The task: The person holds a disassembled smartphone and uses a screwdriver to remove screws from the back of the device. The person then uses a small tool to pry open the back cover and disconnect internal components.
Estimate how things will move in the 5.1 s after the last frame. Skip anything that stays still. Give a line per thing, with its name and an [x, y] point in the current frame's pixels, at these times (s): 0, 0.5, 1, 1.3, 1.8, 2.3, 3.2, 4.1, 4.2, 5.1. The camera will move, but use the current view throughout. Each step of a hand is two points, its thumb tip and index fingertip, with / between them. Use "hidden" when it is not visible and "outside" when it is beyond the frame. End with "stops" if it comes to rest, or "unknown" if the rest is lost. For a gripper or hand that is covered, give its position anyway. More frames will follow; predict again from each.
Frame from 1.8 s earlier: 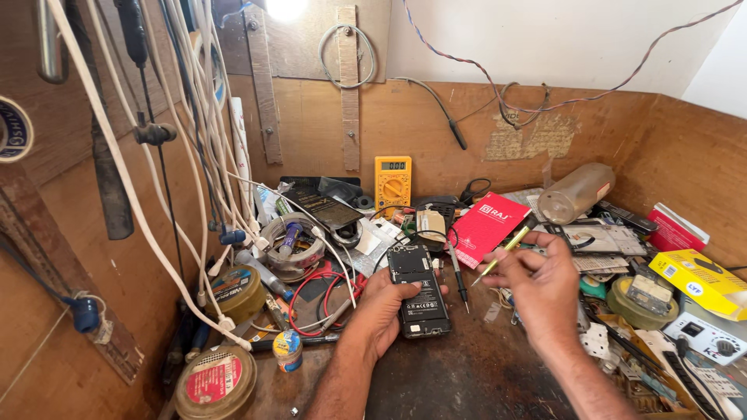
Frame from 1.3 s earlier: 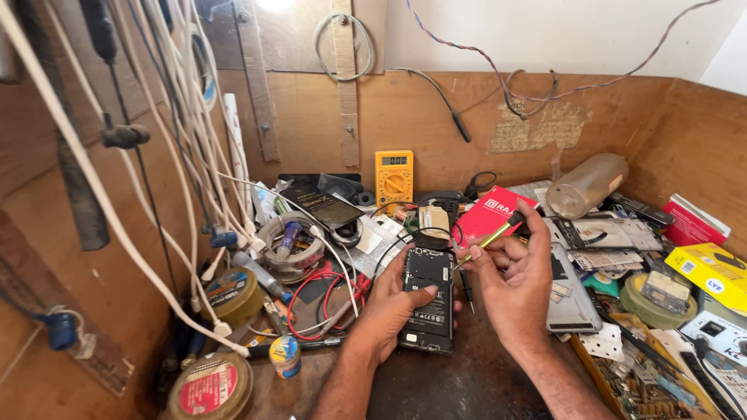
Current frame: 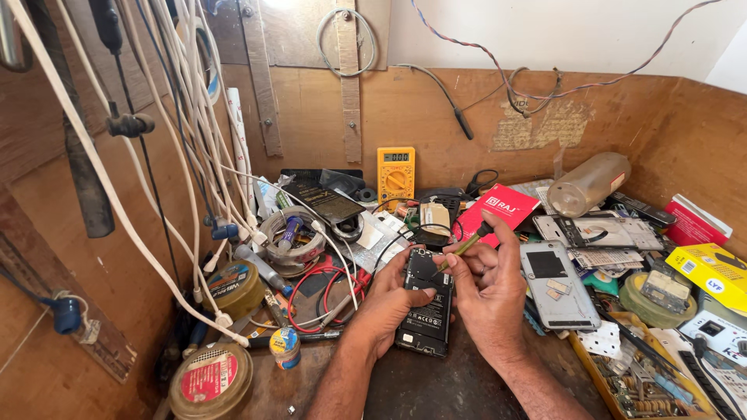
yellow-green precision screwdriver: [462, 249] [456, 249] [452, 248] [448, 243] [449, 246] [452, 246] [460, 251] [472, 246] [474, 247] [573, 244]
left hand: [434, 295]/[428, 248] [433, 296]/[424, 250] [429, 295]/[422, 257] [428, 295]/[424, 255] [430, 297]/[426, 256] [427, 292]/[417, 249] [429, 294]/[416, 253] [427, 294]/[415, 255] [428, 294]/[417, 255] [429, 293]/[422, 255]
right hand: [454, 258]/[486, 215] [444, 261]/[472, 217] [436, 264]/[460, 215] [432, 258]/[455, 211] [444, 245]/[459, 207] [446, 251]/[464, 210] [454, 248]/[474, 213] [468, 251]/[504, 208] [469, 252]/[505, 209] [572, 235]/[579, 224]

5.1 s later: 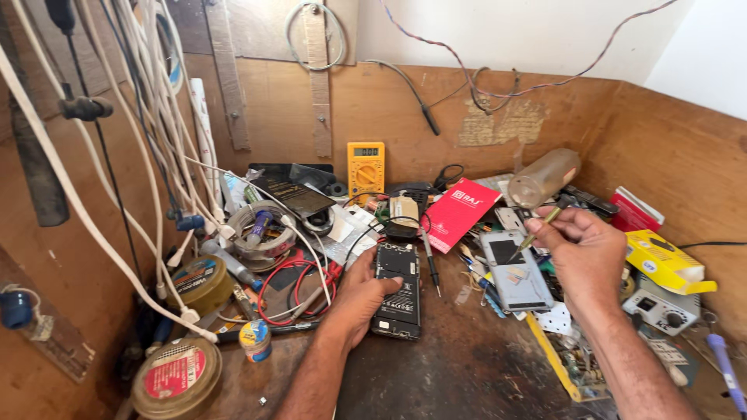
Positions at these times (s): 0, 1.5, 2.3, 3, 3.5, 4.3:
yellow-green precision screwdriver: [533, 234] [563, 197] [483, 228] [439, 238] [417, 239] [409, 235]
right hand: [533, 226]/[539, 215] [547, 192]/[537, 199] [486, 219]/[471, 226] [429, 241]/[462, 201] [409, 244]/[437, 201] [399, 244]/[416, 201]

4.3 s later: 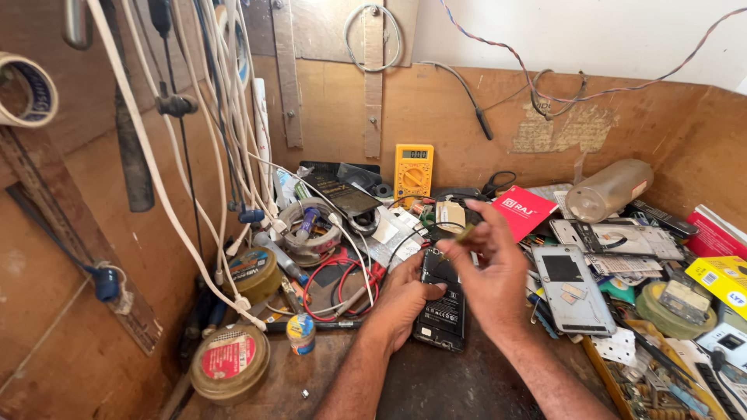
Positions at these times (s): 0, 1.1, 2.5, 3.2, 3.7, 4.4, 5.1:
yellow-green precision screwdriver: [459, 239] [456, 241] [449, 264] [441, 259] [433, 259] [442, 255] [460, 232]
left hand: [446, 290]/[448, 254] [446, 290]/[445, 256] [443, 292]/[446, 259] [442, 291]/[443, 258] [442, 291]/[440, 264] [442, 290]/[444, 261] [434, 271]/[433, 254]
right hand: [447, 248]/[468, 205] [449, 235]/[468, 199] [436, 271]/[450, 268] [438, 268]/[447, 262] [441, 270]/[444, 258] [437, 265]/[442, 262] [460, 227]/[461, 210]

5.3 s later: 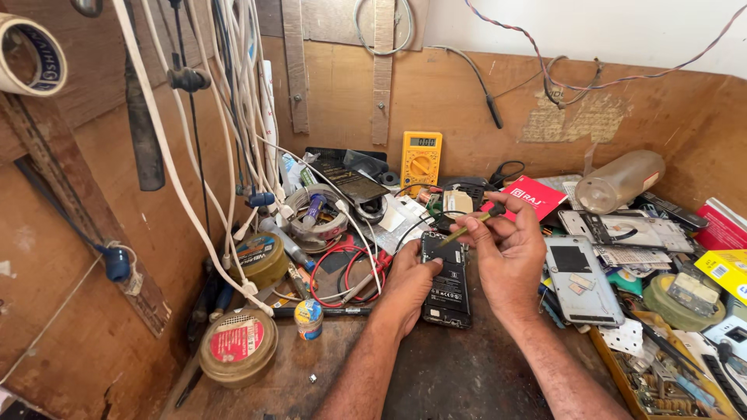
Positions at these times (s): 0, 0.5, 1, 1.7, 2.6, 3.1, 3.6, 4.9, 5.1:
yellow-green precision screwdriver: [466, 229] [466, 230] [462, 227] [458, 223] [469, 236] [452, 245] [575, 238] [460, 229] [457, 229]
right hand: [472, 220]/[488, 196] [472, 222]/[492, 199] [460, 223]/[481, 197] [468, 221]/[490, 182] [446, 238]/[447, 230] [438, 250]/[448, 245] [561, 246]/[577, 248] [455, 228]/[480, 193] [452, 229]/[476, 193]

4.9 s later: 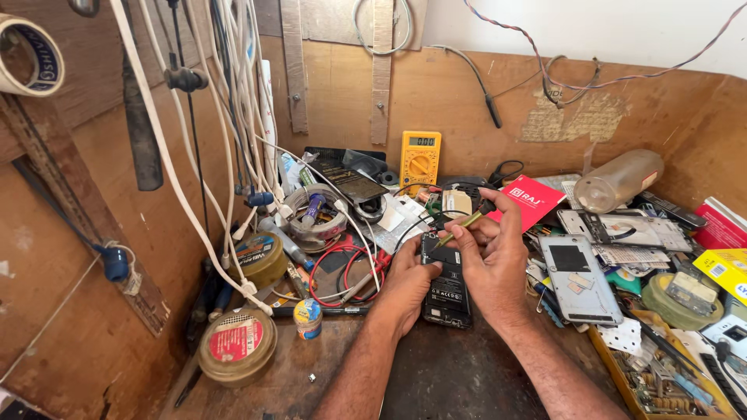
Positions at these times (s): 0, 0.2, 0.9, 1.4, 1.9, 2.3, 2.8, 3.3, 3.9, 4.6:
right hand: [455, 227]/[480, 192] [452, 229]/[476, 192] [441, 230]/[463, 184] [450, 223]/[470, 181] [446, 221]/[467, 182] [443, 218]/[461, 183] [449, 214]/[466, 180] [453, 217]/[471, 179] [447, 215]/[464, 178] [459, 218]/[484, 175]

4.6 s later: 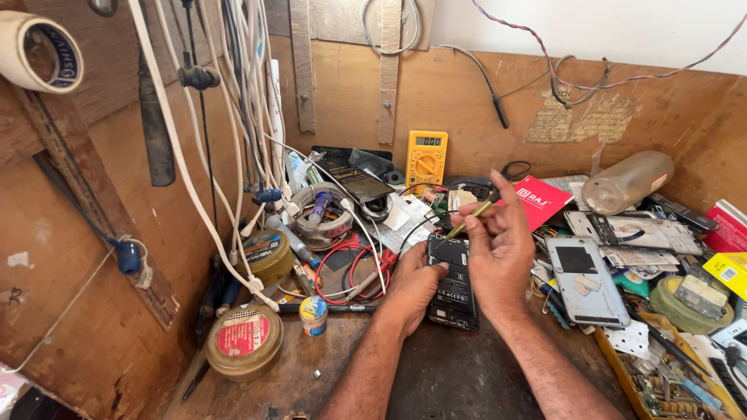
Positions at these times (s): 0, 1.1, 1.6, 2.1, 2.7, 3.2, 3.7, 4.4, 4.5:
yellow-green precision screwdriver: [468, 219] [625, 225] [628, 228] [546, 216] [515, 221] [501, 220] [489, 220] [476, 221] [475, 219]
left hand: [448, 267]/[450, 242] [447, 265]/[448, 242] [445, 265]/[446, 244] [448, 266]/[443, 247] [450, 264]/[443, 229] [450, 266]/[447, 236] stops
right hand: [467, 217]/[493, 175] [609, 228]/[617, 218] [613, 228]/[614, 227] [527, 221]/[531, 207] [508, 218]/[549, 185] [491, 221]/[527, 185] [478, 223]/[509, 185] [465, 230]/[491, 181] [461, 229]/[490, 183]

